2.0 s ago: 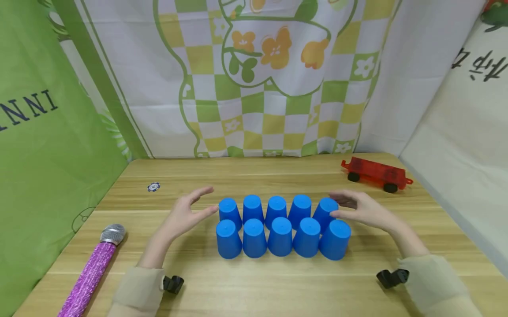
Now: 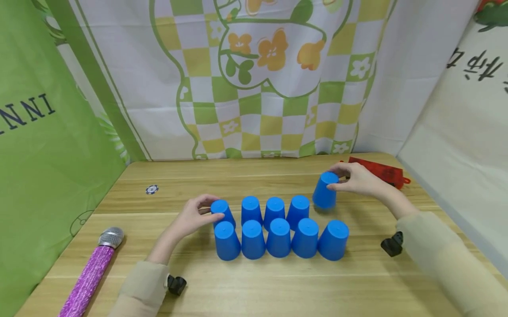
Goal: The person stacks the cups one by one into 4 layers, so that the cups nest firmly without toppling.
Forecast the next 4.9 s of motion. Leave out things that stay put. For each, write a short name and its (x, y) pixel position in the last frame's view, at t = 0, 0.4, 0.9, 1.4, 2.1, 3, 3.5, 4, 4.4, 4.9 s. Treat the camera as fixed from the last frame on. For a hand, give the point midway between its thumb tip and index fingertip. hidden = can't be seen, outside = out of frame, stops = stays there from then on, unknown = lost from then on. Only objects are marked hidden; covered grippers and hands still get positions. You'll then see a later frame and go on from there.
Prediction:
blue plastic cup: (222, 212) (219, 211) (217, 202) (222, 192) (235, 186) (253, 183) (262, 187) (265, 189) stops
blue plastic cup: (325, 190) (320, 184) (308, 184) (299, 185) (295, 185) (290, 186) (288, 188) stops
left hand: (227, 206) (223, 203) (220, 190) (225, 181) (239, 175) (258, 174) (268, 179) stops
right hand: (330, 180) (321, 174) (310, 175) (303, 176) (298, 177) (293, 178) (291, 180) stops

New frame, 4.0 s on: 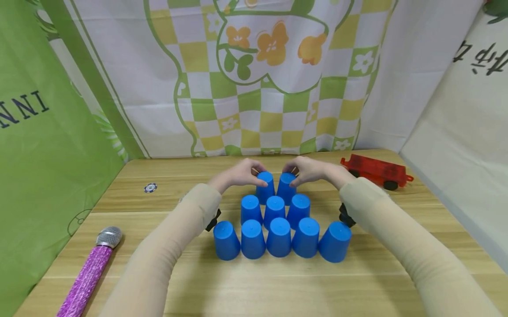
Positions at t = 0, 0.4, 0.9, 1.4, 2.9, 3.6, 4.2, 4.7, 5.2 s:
blue plastic cup: (298, 209) (298, 209) (298, 209) (298, 209) (298, 209) (298, 209) (299, 210) (300, 209) (309, 204)
left hand: (271, 179) (271, 179) (270, 178) (263, 172) (237, 184) (252, 198) (258, 202) stops
right hand: (289, 179) (288, 179) (288, 178) (297, 173) (307, 195) (301, 202) (301, 203) (302, 202) (312, 194)

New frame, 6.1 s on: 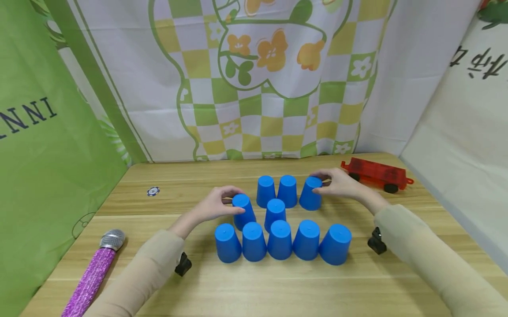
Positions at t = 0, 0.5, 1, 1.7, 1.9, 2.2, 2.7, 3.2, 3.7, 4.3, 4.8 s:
blue plastic cup: (244, 211) (236, 198) (239, 192) (245, 192) stops
left hand: (248, 202) (241, 188) (245, 182) (252, 183) (252, 184) (251, 184) (249, 181) (241, 176) (223, 175) (207, 193) (213, 211)
right hand: (314, 183) (312, 183) (311, 183) (311, 183) (311, 183) (311, 183) (312, 182) (318, 177) (331, 181) (345, 195) (346, 212)

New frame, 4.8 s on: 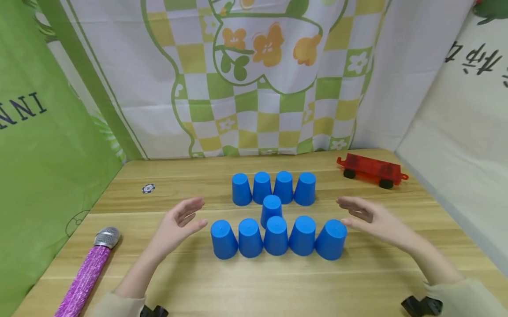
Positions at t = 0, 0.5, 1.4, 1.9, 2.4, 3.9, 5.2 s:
blue plastic cup: (224, 239) (224, 239) (224, 239) (224, 239) (213, 230) (217, 174) (247, 164)
blue plastic cup: (331, 240) (331, 240) (331, 239) (331, 238) (336, 228) (325, 168) (297, 164)
left hand: (209, 208) (224, 222) (229, 226) (227, 226) (216, 216) (220, 161) (252, 152)
right hand: (342, 208) (336, 225) (333, 230) (334, 227) (339, 214) (330, 156) (300, 154)

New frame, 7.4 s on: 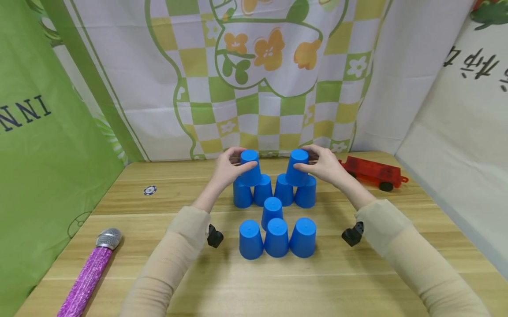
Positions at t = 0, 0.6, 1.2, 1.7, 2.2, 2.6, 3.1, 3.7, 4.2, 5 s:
blue plastic cup: (251, 240) (251, 240) (251, 240) (251, 240) (251, 240) (251, 240) (251, 239) (250, 237) (252, 209) (260, 163)
left hand: (254, 156) (238, 157) (229, 175) (231, 195) (244, 212) (251, 222) (256, 227) (255, 224) (254, 198) (264, 150)
right hand: (301, 157) (316, 160) (319, 188) (313, 210) (309, 223) (307, 225) stops

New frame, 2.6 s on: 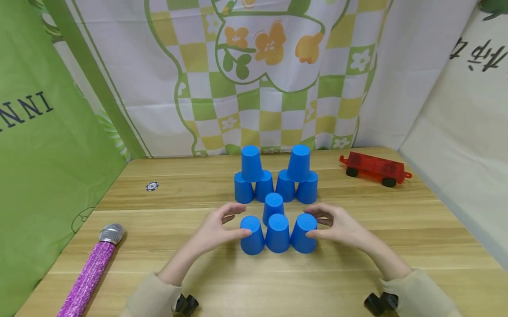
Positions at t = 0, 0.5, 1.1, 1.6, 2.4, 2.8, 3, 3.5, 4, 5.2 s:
blue plastic cup: (252, 235) (252, 235) (251, 233) (253, 206) (260, 159) (272, 150) (273, 151) (275, 156) (276, 160) (276, 163)
left hand: (252, 218) (257, 224) (256, 220) (255, 194) (264, 146) (276, 137) (279, 138) (281, 143) (284, 147) (284, 149)

